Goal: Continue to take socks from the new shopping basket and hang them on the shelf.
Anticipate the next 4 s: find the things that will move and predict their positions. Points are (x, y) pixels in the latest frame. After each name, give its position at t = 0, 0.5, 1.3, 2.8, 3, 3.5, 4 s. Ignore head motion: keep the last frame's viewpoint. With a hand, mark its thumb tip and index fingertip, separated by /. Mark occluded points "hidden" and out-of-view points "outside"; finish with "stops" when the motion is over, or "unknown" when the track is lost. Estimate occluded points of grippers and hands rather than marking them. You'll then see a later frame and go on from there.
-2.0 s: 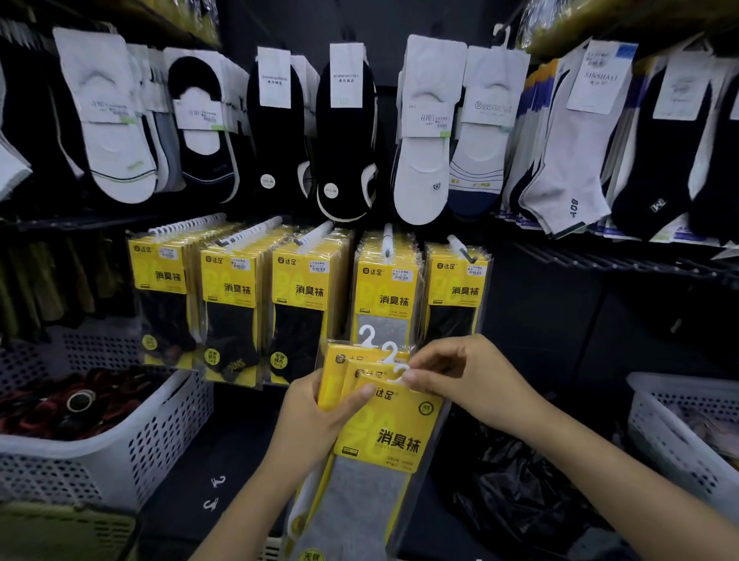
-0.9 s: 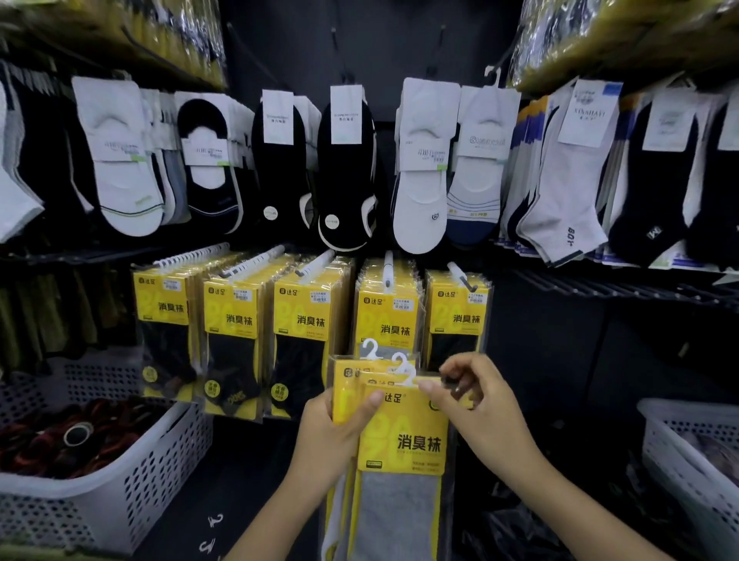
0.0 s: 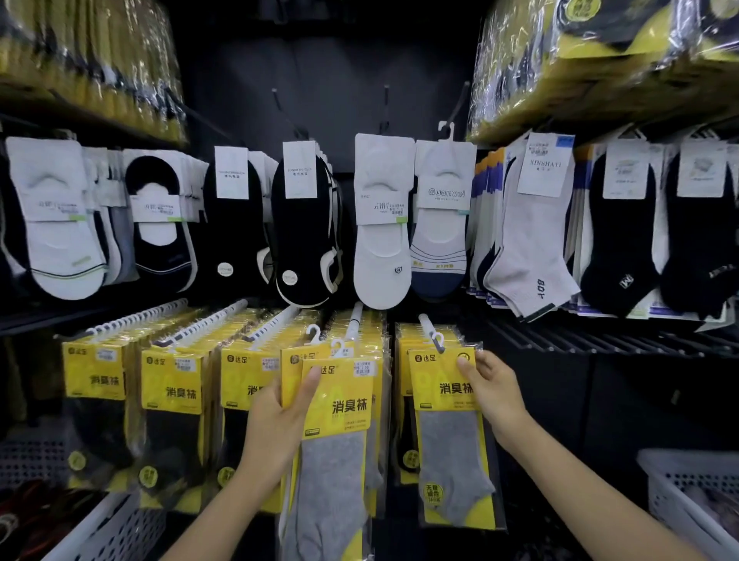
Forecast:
gray socks in yellow pack: (455, 437) (416, 417) (416, 417) hidden hidden hidden hidden
gray socks in yellow pack: (331, 460) (359, 470) (459, 443) hidden hidden hidden hidden
white socks in yellow pack: hidden hidden (346, 452) (445, 432) (440, 426) (428, 419) (428, 419)
left hand: (316, 371)/(310, 403) (345, 385)/(351, 418) (341, 373)/(331, 414) (431, 380)/(399, 357) (428, 396)/(397, 370) outside outside
right hand: (458, 358)/(454, 356) (453, 380)/(459, 385) (468, 364)/(467, 363) (446, 355)/(455, 360) (451, 371)/(467, 375) outside outside

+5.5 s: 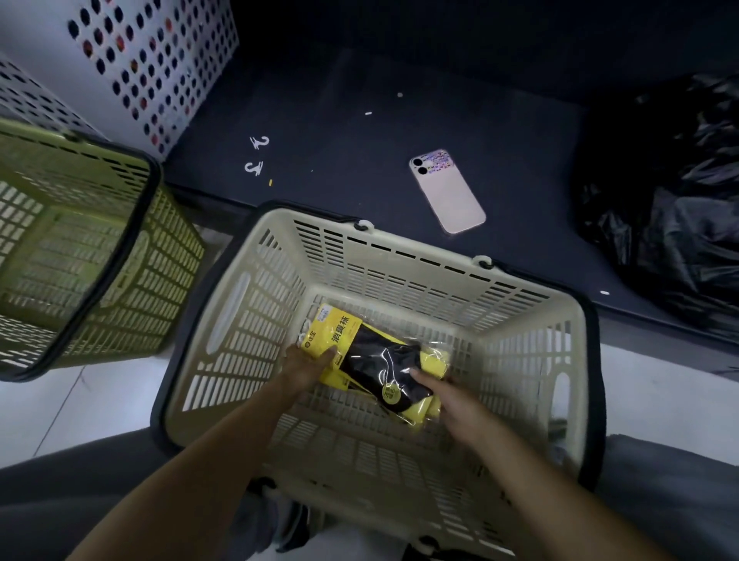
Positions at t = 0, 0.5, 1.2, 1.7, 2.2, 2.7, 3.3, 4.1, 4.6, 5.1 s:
black socks in yellow pack: (375, 361) (468, 309) hidden hidden hidden hidden hidden hidden hidden hidden
left hand: (337, 348)/(323, 354) (353, 281)/(353, 283) unknown
right hand: (404, 371)/(412, 370) (528, 315)/(491, 294) unknown

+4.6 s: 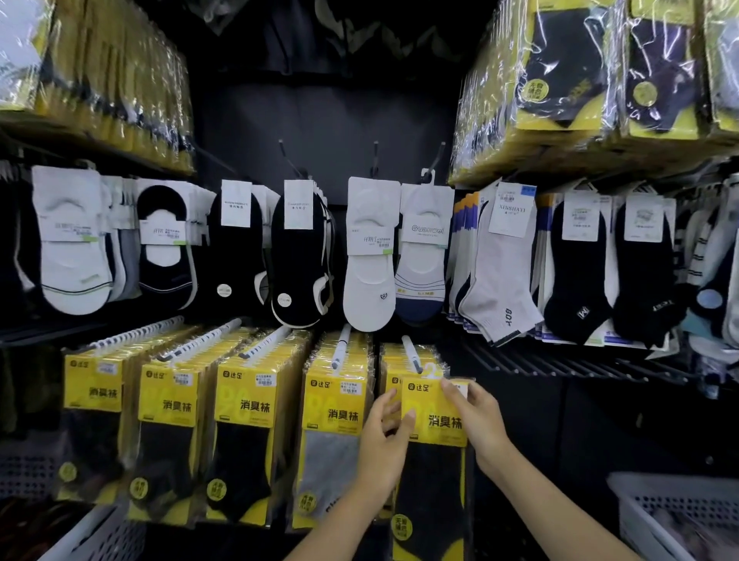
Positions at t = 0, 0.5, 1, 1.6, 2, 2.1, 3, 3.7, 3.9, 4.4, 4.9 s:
black socks in yellow pack: (432, 472) (412, 452) (413, 448) (412, 451) (414, 444) stops
left hand: (414, 407)/(398, 383) (405, 401)/(377, 379) (408, 367)/(385, 347) (410, 382)/(380, 352) (407, 384)/(377, 353) (408, 388)/(378, 356) (325, 387)/(305, 359) (322, 394)/(297, 358) (282, 389)/(269, 351) (217, 400)/(206, 367) (244, 389)/(230, 358)
right hand: (441, 379)/(436, 383) (424, 380)/(436, 381) (422, 372)/(430, 352) (423, 388)/(436, 362) (420, 389)/(442, 362) (424, 391)/(445, 366) (345, 386)/(368, 368) (343, 387)/(375, 361) (338, 390)/(371, 351) (329, 407)/(334, 376) (255, 388)/(285, 363)

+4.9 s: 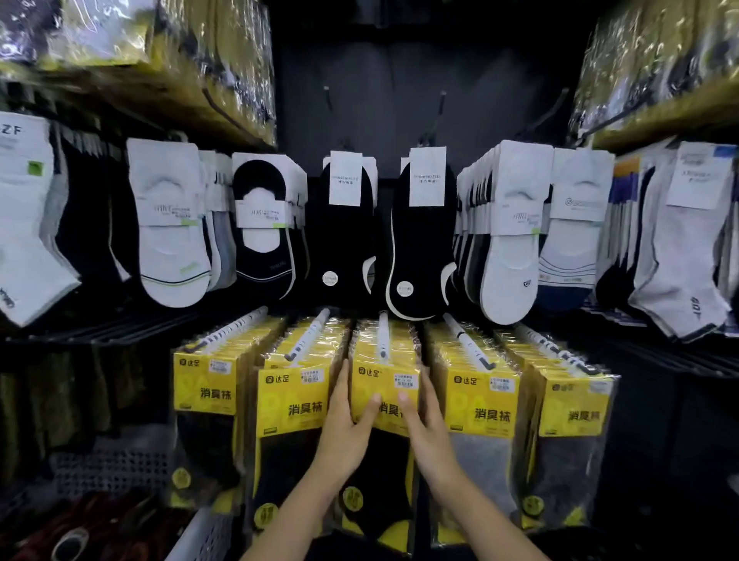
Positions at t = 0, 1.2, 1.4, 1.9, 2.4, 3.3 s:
left hand: (382, 391)/(352, 355) (280, 395)/(248, 359) (283, 396)/(255, 359) (285, 386)/(266, 354) (237, 394)/(217, 359) (198, 399)/(172, 373)
right hand: (397, 391)/(417, 361) (328, 412)/(345, 372) (303, 400)/(332, 365) (300, 386)/(338, 360) (284, 396)/(309, 351) (192, 398)/(230, 355)

